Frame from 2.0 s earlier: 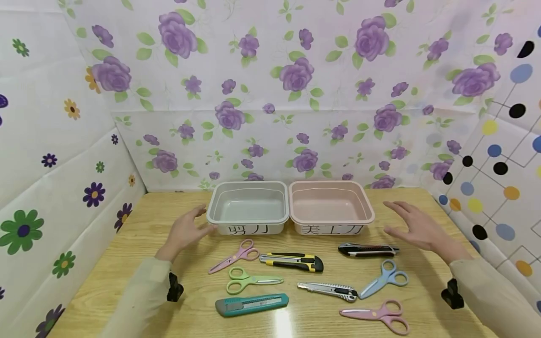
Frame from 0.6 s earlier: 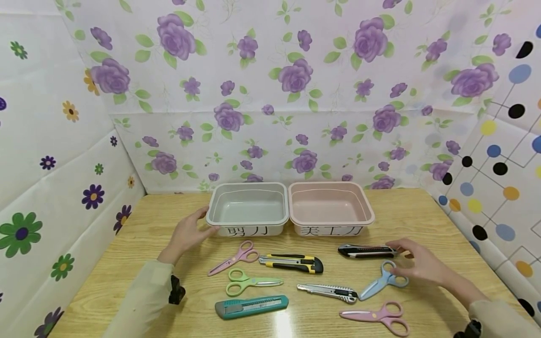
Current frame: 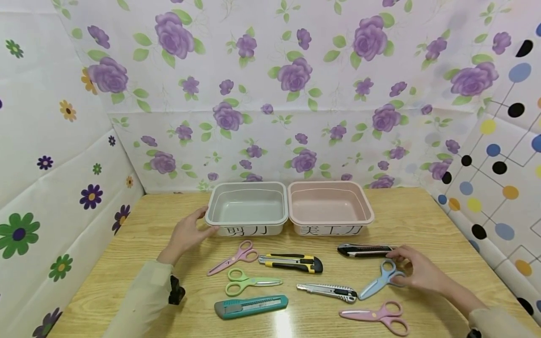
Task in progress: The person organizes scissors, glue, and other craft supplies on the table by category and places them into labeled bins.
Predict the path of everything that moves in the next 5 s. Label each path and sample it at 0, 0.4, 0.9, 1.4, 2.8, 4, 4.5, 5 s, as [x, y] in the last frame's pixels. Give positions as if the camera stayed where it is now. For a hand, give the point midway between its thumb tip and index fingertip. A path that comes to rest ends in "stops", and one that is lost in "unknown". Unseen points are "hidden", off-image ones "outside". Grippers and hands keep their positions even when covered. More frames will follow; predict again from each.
light blue scissors: [384, 280] [384, 280] [383, 281] [383, 281] [368, 249] [329, 226] [308, 219] [293, 213]
right hand: [381, 266] [381, 270] [379, 271] [383, 272] [368, 242] [330, 219] [312, 210] [298, 207]

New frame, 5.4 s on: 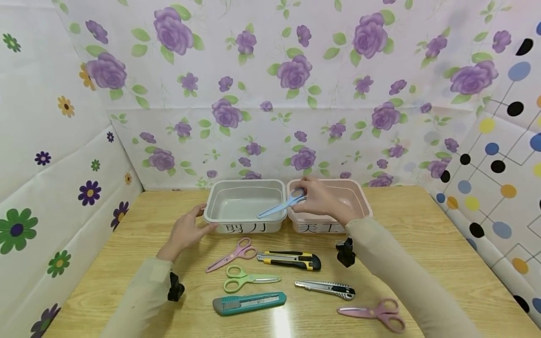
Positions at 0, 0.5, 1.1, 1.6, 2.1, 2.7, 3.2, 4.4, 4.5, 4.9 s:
light blue scissors: [285, 205] [275, 204] [267, 203] [262, 202] [260, 202] [260, 208] hidden [267, 216] stops
right hand: [289, 198] [280, 197] [272, 199] [268, 197] [266, 200] [264, 204] [260, 202] [281, 210] [285, 214] [302, 227]

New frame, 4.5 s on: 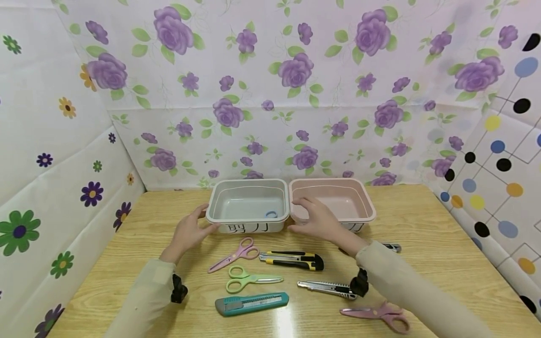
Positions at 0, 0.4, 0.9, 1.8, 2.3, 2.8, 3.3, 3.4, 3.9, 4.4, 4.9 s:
pink scissors: [378, 315] [378, 315] [378, 315] [378, 315] [378, 313] [378, 313] [376, 311] [375, 310] [376, 309] [376, 305] [374, 300]
right hand: [287, 214] [304, 227] [327, 249] [371, 289] [380, 300] [383, 305] [381, 304] [380, 304] [382, 299] [384, 294] [382, 288]

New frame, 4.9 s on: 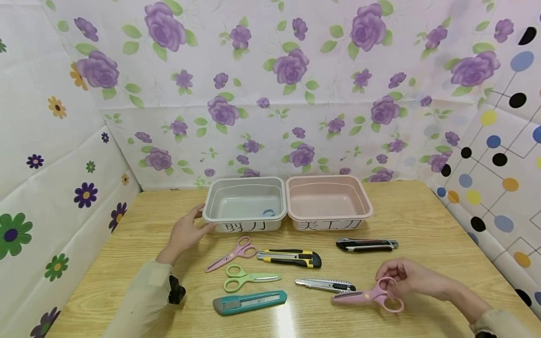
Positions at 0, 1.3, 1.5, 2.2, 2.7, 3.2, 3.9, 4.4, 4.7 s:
pink scissors: [371, 297] [336, 252] [331, 249] [305, 240] [297, 229] [292, 220] [283, 209] [276, 204] [273, 201]
right hand: [379, 285] [342, 243] [336, 239] [309, 231] [301, 221] [299, 213] [289, 203] [280, 197] [277, 194]

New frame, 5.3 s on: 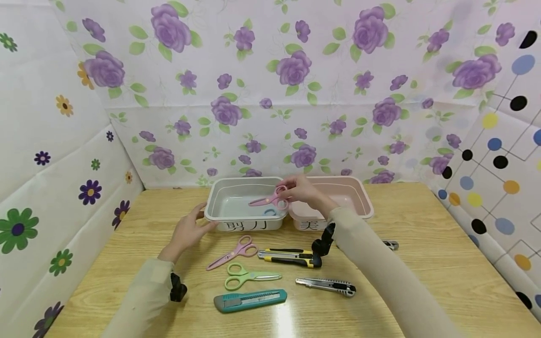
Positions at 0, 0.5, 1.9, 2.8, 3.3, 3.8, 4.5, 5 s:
pink scissors: [272, 199] [270, 207] [261, 206] stops
right hand: [275, 191] [269, 194] [270, 188] [270, 202] [267, 226] [266, 247] [266, 264] [266, 271]

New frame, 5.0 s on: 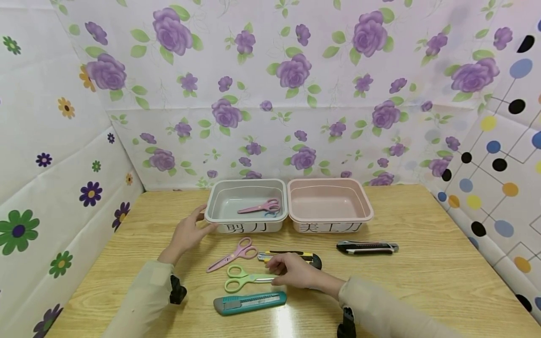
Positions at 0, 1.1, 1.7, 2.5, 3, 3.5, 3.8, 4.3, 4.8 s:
light green scissors: [250, 278] [250, 280] [249, 280] [247, 279] [246, 278] [250, 265] [248, 261] [250, 252] [253, 246]
right hand: [266, 273] [268, 276] [266, 273] [263, 267] [262, 263] [264, 252] [264, 247] [267, 238] [267, 229]

